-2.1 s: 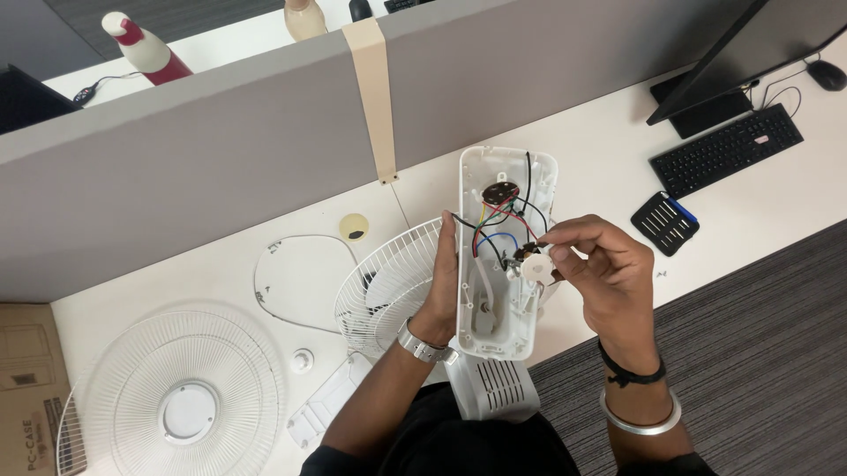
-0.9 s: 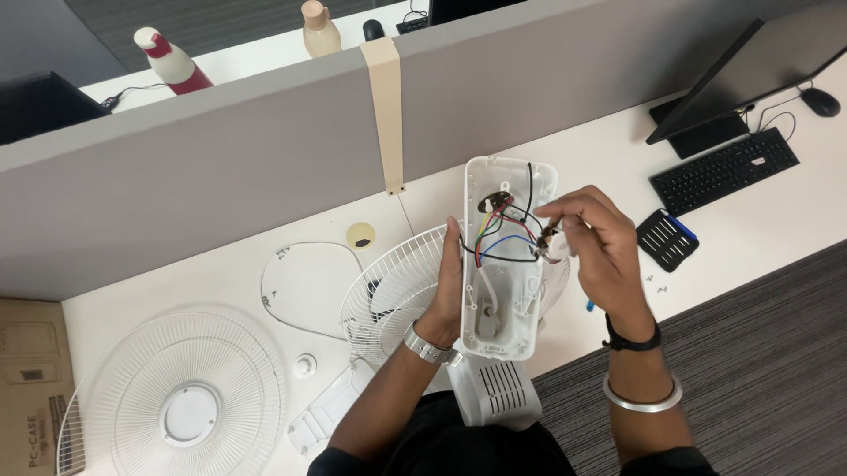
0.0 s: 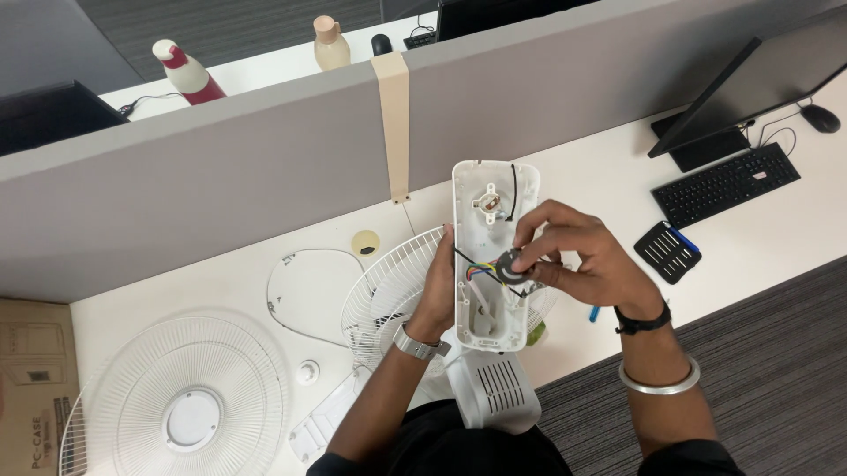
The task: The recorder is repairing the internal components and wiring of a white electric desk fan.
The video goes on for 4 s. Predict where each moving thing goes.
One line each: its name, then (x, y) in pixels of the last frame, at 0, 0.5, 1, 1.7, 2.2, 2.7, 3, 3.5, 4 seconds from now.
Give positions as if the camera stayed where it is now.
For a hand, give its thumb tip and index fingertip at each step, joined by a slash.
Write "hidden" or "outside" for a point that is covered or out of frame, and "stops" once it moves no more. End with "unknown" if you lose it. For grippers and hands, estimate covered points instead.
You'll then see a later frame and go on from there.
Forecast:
white desk fan with open base housing: (494, 259) (502, 260) (510, 264) (513, 270) (513, 267) (523, 268) (525, 265) (522, 265) (519, 270)
white and metal rotary switch: (544, 284) (537, 302) (553, 324) (555, 292) (520, 305) (528, 304) (564, 260) (582, 273) (584, 258)
round brown switch contact disc with coloured wires: (511, 267) (509, 363) (500, 355) (525, 204) (512, 217) (518, 214) (527, 201) (518, 209) (528, 208)
left hand: (448, 229)/(487, 223) (452, 223)/(490, 224) (461, 227)/(496, 229) (458, 225)/(513, 232) (463, 229)/(497, 230) (466, 229)/(512, 231) (499, 254)/(508, 238) (477, 233)/(489, 223) (483, 211)/(521, 215)
right hand: (529, 273)/(518, 263) (532, 372)/(518, 371) (556, 373)/(561, 360) (527, 221)/(540, 231) (552, 339)/(561, 287) (530, 306)/(536, 288) (575, 247)/(578, 246) (601, 248)/(595, 263) (604, 240)/(587, 236)

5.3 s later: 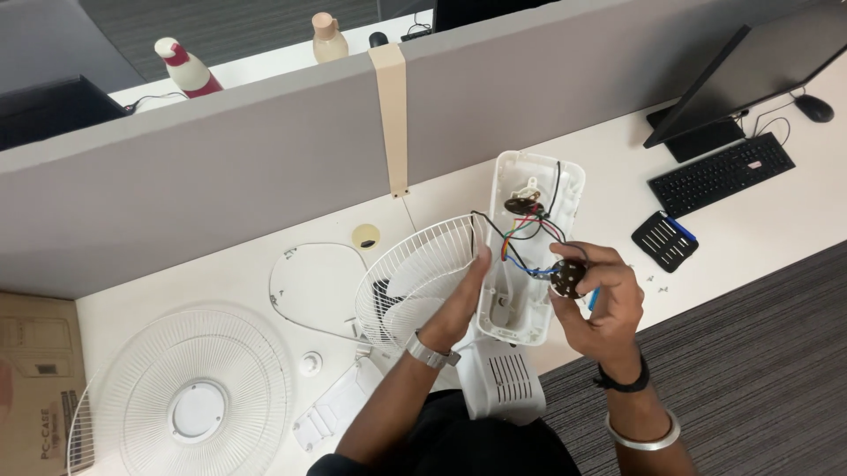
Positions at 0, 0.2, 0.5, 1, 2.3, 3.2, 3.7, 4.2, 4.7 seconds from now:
white desk fan with open base housing: (528, 251) (549, 268) (557, 283) (608, 299) (549, 344) (532, 325) (529, 339) (519, 349) (511, 311)
white and metal rotary switch: (569, 278) (588, 303) (589, 331) (602, 379) (551, 380) (551, 375) (538, 377) (538, 387) (534, 364)
round brown switch contact disc with coloured wires: (523, 206) (557, 225) (575, 248) (640, 305) (578, 354) (558, 341) (546, 354) (541, 366) (533, 330)
left hand: (480, 244)/(520, 246) (514, 270)/(541, 284) (521, 285)/(531, 307) (554, 301)/(560, 300) (529, 357)/(535, 339) (507, 324)/(530, 303) (509, 330)/(524, 318) (498, 345)/(506, 329) (488, 296)/(481, 289)
right hand: (549, 287)/(580, 283) (561, 303)/(602, 307) (565, 324)/(608, 338) (582, 361)/(614, 391) (535, 380)/(560, 384) (542, 374)/(557, 372) (529, 375)/(544, 374) (529, 384)/(545, 382) (524, 363)/(539, 358)

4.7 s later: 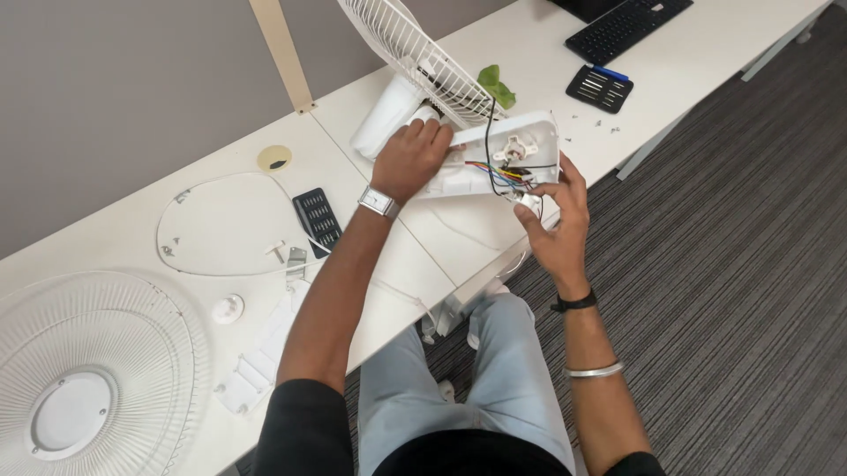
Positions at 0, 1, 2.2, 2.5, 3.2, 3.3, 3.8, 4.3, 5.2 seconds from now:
white desk fan with open base housing: (484, 157) (446, 114) (465, 91) (466, 88) (470, 91) (470, 90) (472, 94) stops
white and metal rotary switch: (528, 204) (491, 133) (449, 126) (431, 158) (442, 174) (444, 165) (500, 129) (484, 82) (478, 99)
round brown switch contact disc with coloured wires: (515, 172) (478, 116) hidden hidden (481, 174) (478, 173) (494, 153) (491, 161) (486, 174)
left hand: (453, 147)/(443, 138) (385, 143)/(365, 138) (369, 121)/(411, 93) (372, 120)/(412, 94) (373, 120)/(412, 97) (374, 119)/(413, 98) (377, 122)/(416, 100) stops
right hand: (516, 206)/(532, 193) (490, 131)/(494, 134) (443, 130)/(459, 107) (435, 172)/(435, 151) (468, 116)/(470, 104) (458, 116)/(461, 106) (522, 47)/(519, 51) (505, 19)/outside (502, 51)/(499, 39)

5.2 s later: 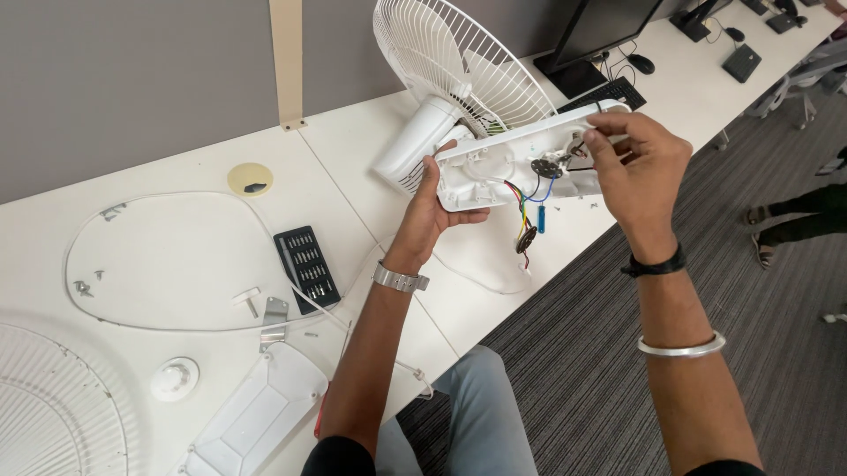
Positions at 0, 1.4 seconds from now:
white and metal rotary switch: (549, 167) (580, 160)
round brown switch contact disc with coloured wires: (525, 239) (548, 219)
right hand: (592, 130)/(594, 118) (589, 174)/(589, 169)

